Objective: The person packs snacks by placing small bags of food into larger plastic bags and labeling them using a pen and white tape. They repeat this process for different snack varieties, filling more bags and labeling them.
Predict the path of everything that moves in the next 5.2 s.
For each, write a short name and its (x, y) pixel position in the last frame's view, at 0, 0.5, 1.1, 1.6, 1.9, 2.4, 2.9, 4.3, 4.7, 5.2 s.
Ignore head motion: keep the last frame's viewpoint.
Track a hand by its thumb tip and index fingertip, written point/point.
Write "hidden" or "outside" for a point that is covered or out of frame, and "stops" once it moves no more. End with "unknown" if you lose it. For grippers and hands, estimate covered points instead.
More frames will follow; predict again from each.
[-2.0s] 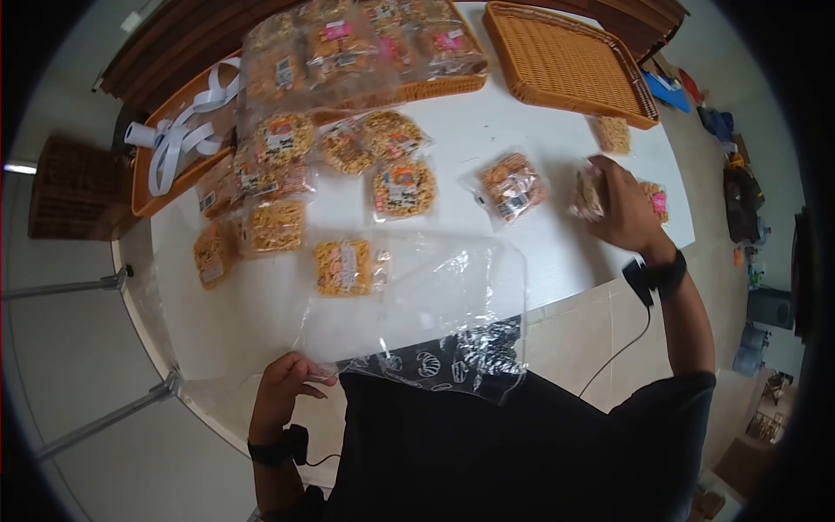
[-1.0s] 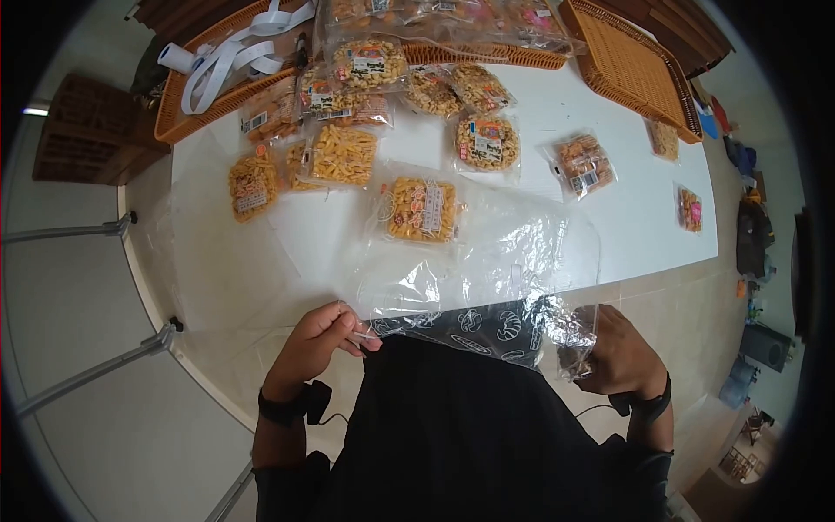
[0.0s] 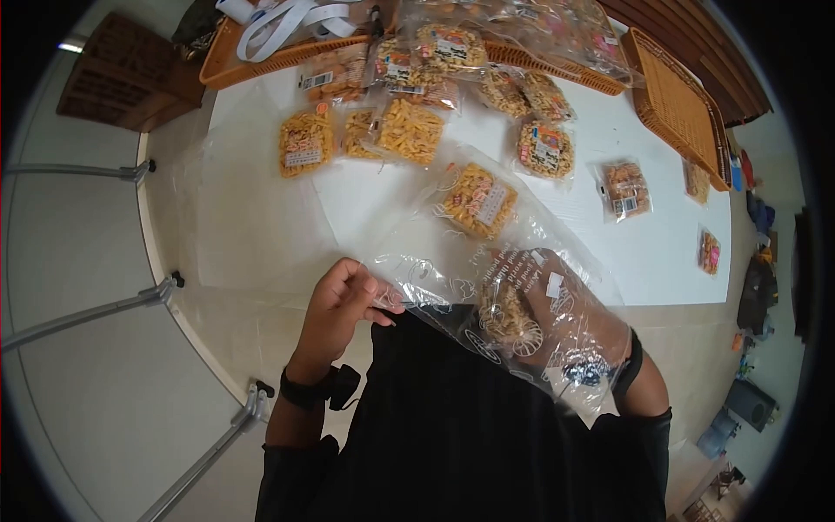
round puffed-grain snack packet: (506, 311) (493, 304) (495, 298) (496, 311) (495, 308) (485, 306) (473, 314) (472, 299) (458, 294) (444, 278)
left hand: (370, 275)/(375, 286) (376, 278)/(374, 279) (377, 278)/(377, 277) (375, 277)/(377, 280) (377, 278)/(378, 281) (377, 279)/(379, 283) (373, 276)/(372, 268) (369, 276)/(353, 250) (374, 287)/(359, 256) (387, 303)/(370, 263)
right hand: (513, 350)/(502, 273) (511, 348)/(512, 258) (522, 330)/(542, 272) (521, 328)/(530, 303) (523, 325)/(536, 271) (511, 332)/(514, 285) (512, 327)/(508, 297) (502, 325)/(498, 327) (500, 337)/(495, 317) (470, 341)/(463, 332)

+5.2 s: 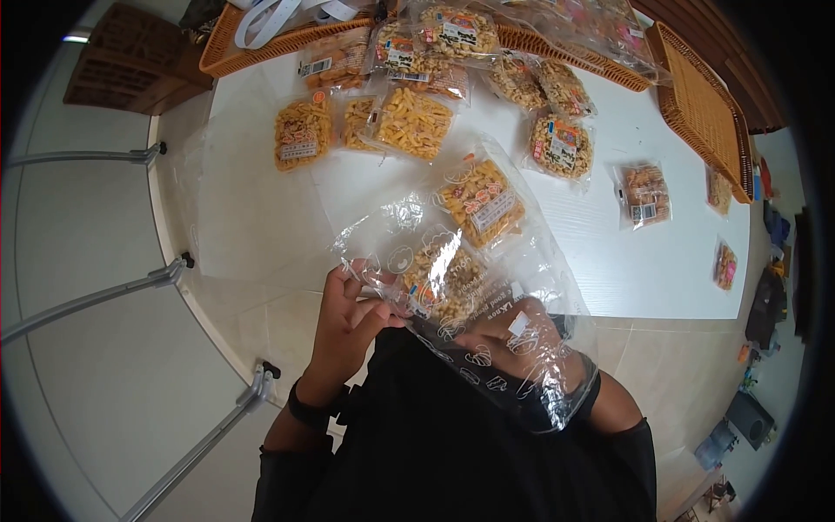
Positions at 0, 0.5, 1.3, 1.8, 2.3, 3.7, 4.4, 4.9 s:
large clear printed plastic bag: (476, 284) (480, 277) (474, 292) (474, 281) (497, 273) (532, 263) (533, 273) (539, 279)
square yellow snack packet: (481, 202) (482, 195) (483, 190) (477, 183) (476, 185) (481, 190) stops
round puffed-grain snack packet: (444, 281) (442, 270) (434, 265) (402, 228) (418, 243) (436, 258) stops
round puffed-grain snack packet: (565, 89) (565, 89) (565, 89) (565, 89) (565, 89) (611, 131) (559, 152) (701, 181)
round puffed-grain snack packet: (561, 145) (561, 145) (561, 145) (561, 145) (561, 145) (561, 145) (555, 165) (690, 186)
left hand: (383, 305)/(367, 261) (378, 302)/(378, 290) (452, 349)/(450, 362) (451, 350)/(448, 360) (449, 346)/(450, 342) (429, 280)/(417, 227) stops
right hand: (467, 347)/(461, 338) (489, 330)/(477, 319) (485, 324)/(474, 309) (459, 299)/(432, 280) (556, 305)/(550, 277) (612, 153)/(612, 95) (561, 180)/(577, 135) (701, 206)/(704, 158)

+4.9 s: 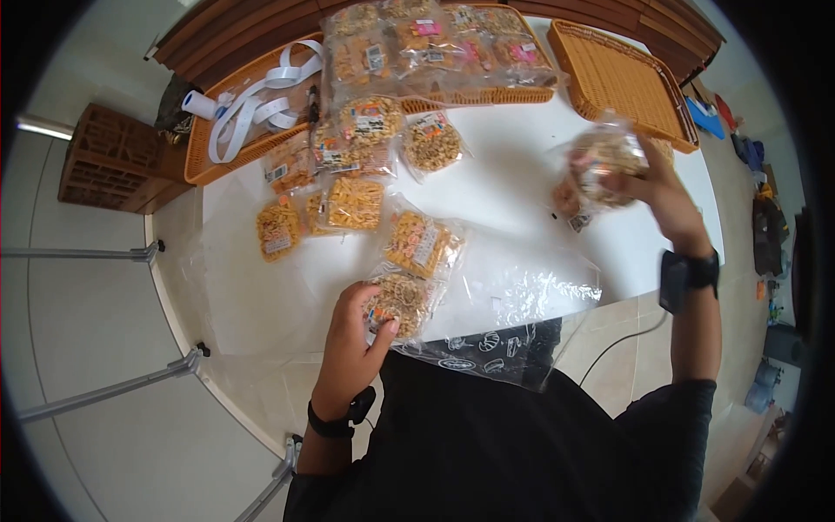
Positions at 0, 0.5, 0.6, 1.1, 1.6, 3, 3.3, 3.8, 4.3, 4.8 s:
large clear printed plastic bag: (483, 300) (482, 298) (480, 296) (483, 284) (484, 279) stops
round puffed-grain snack packet: (609, 159) (582, 326) (570, 318) (512, 267) (509, 269) (512, 249) stops
round puffed-grain snack packet: (599, 170) (569, 332) (559, 322) (503, 272) (502, 272) (509, 251) (510, 245) stops
left hand: (390, 322)/(373, 288) (392, 324)/(376, 291) (392, 324)/(376, 290) (397, 322)/(381, 289) (402, 321)/(386, 288) (411, 321)/(391, 289) unknown
right hand: (606, 184)/(606, 137) (583, 352)/(574, 302) (570, 347)/(558, 295) (509, 292)/(510, 238) (512, 312)/(527, 235) (543, 332)/(521, 296) (548, 334)/(524, 288) (553, 317)/(534, 289) (557, 316)/(542, 290) (565, 310)/(546, 287)

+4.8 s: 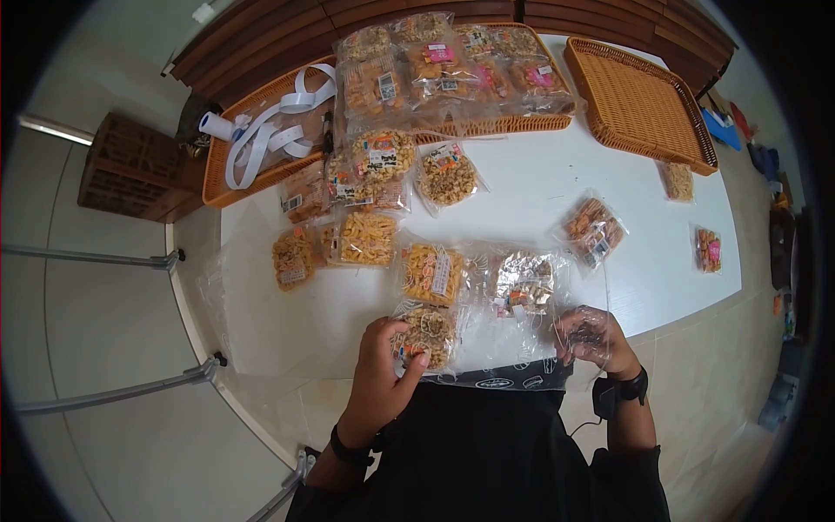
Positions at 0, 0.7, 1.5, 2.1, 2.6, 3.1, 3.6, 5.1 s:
large clear printed plastic bag: (496, 313) (494, 315) (455, 310) (467, 309) (476, 307) (499, 314) stops
round puffed-grain snack packet: (526, 281) (520, 282) (510, 283) (509, 281) (518, 284) (523, 282) stops
round puffed-grain snack packet: (384, 154) (384, 154) (379, 148) (436, 165) (479, 179) (650, 328) (615, 338) (626, 376)
round puffed-grain snack packet: (447, 175) (447, 175) (447, 175) (446, 177) (479, 181) (643, 329) (603, 335) (617, 380)
left hand: (421, 356)/(403, 325) (418, 366)/(383, 319) (408, 377)/(380, 317) (414, 374)/(387, 322) (410, 364)/(386, 318) (410, 356)/(394, 316) (410, 355)/(395, 316) (417, 356)/(398, 317)
right hand: (574, 351)/(557, 326) (626, 258)/(623, 254) (423, 160)/(396, 135) (464, 192)/(426, 154) (493, 209)/(459, 145) (647, 346)/(652, 285) (613, 360)/(615, 295) (640, 384)/(603, 348)

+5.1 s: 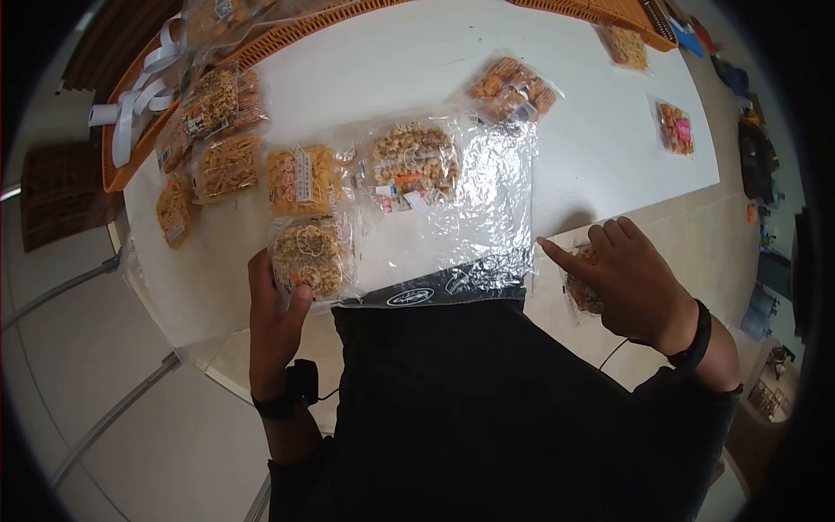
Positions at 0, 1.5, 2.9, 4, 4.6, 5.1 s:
round puffed-grain snack packet: (588, 279) (527, 245) (474, 237) (465, 232) (500, 215) (488, 232)
round puffed-grain snack packet: (579, 283) (499, 248) (452, 243) (446, 237) (457, 224) (445, 230)
right hand: (609, 289)/(551, 243) (543, 276)/(493, 177) (492, 272)/(437, 191) (483, 263)/(438, 192) (508, 256)/(526, 166) (521, 231)/(519, 207)

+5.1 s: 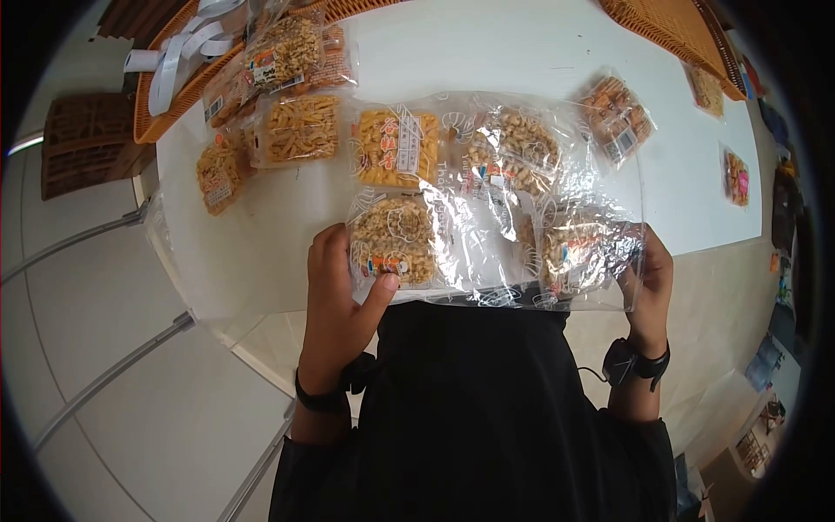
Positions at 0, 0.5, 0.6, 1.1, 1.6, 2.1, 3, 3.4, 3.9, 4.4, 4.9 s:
large clear printed plastic bag: (493, 202) (496, 208) (495, 210) (501, 210) (487, 211) (480, 199) (484, 204) (473, 194) (474, 188) (476, 196) (478, 206)
round puffed-grain snack packet: (578, 251) (545, 271) (545, 273) (550, 271) (540, 276) (537, 259) (535, 266) (529, 259) (518, 260) (523, 273) (490, 248)
round puffed-grain snack packet: (541, 241) (535, 257) (535, 259) (540, 260) (527, 262) (506, 244) (504, 247) (503, 245) (497, 250) (501, 259) (472, 237)
left hand: (390, 277)/(352, 226) (390, 274)/(355, 219) (389, 273)/(355, 219) (387, 267)/(358, 225) (383, 270)/(356, 225) (343, 257)/(341, 244) (473, 358)/(470, 353) (616, 334)/(622, 297) (605, 313)/(606, 286) (611, 333)/(629, 308) (618, 346)/(639, 329)
right hand: (609, 256)/(611, 232) (584, 271)/(596, 265) (581, 272)/(596, 268) (639, 253)/(604, 233) (585, 283)/(585, 246) (594, 236)/(584, 239) (609, 269)/(593, 247) (618, 281)/(592, 263) (604, 274)/(594, 266) (589, 289)/(575, 263) (539, 279)/(550, 240)

